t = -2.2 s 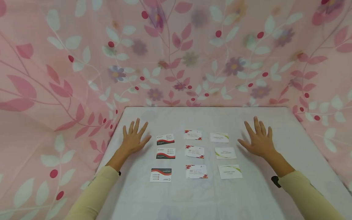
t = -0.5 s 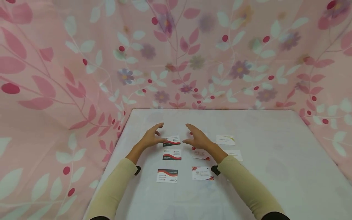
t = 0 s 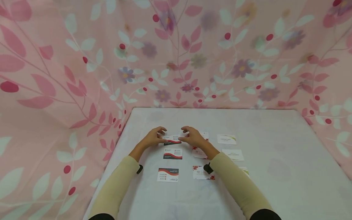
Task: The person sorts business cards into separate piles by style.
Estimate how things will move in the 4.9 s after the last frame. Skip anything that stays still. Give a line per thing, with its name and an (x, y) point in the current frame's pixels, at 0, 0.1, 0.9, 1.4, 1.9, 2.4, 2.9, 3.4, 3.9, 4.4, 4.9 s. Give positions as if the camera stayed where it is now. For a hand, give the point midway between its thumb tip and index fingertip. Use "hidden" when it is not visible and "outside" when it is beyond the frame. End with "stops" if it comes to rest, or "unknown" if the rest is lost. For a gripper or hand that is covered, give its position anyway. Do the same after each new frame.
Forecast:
right hand: (179, 134) (178, 134) (174, 139) (174, 139) (173, 138) (172, 136) stops

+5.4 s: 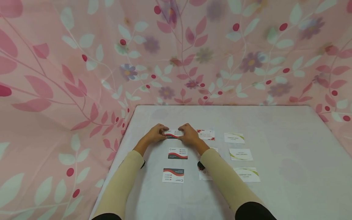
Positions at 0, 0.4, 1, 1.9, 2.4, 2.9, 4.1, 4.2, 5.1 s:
left hand: (166, 134) (166, 134) (166, 134) (167, 133) (169, 133) (173, 141) (173, 152) stops
right hand: (177, 134) (177, 134) (177, 134) (177, 132) (178, 135) (181, 140) (181, 154) stops

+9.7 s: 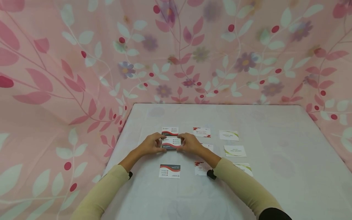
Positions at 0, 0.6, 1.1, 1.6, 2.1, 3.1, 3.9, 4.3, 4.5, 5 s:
red and black wave business card: (172, 142) (170, 137) (170, 131) stops
left hand: (165, 145) (164, 139) (163, 133) stops
right hand: (175, 144) (174, 138) (173, 133) stops

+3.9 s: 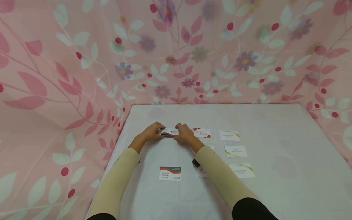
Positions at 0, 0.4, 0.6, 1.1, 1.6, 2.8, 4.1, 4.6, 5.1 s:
left hand: (163, 134) (163, 133) (163, 133) (163, 133) (163, 133) (162, 132) (167, 150) (166, 165) (167, 171)
right hand: (173, 134) (173, 134) (173, 134) (173, 133) (173, 132) (174, 130) (172, 149) (172, 162) (172, 172)

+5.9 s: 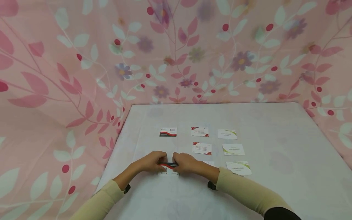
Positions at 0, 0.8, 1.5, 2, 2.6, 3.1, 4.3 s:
red and black wave business card: (168, 169) (171, 163) (171, 161) (170, 156) (169, 149) (169, 146) (167, 132)
left hand: (164, 169) (164, 163) (165, 161) (166, 156) (164, 151) (163, 148) (163, 132)
right hand: (172, 169) (174, 161) (174, 158) (175, 153) (172, 150) (171, 148) (170, 133)

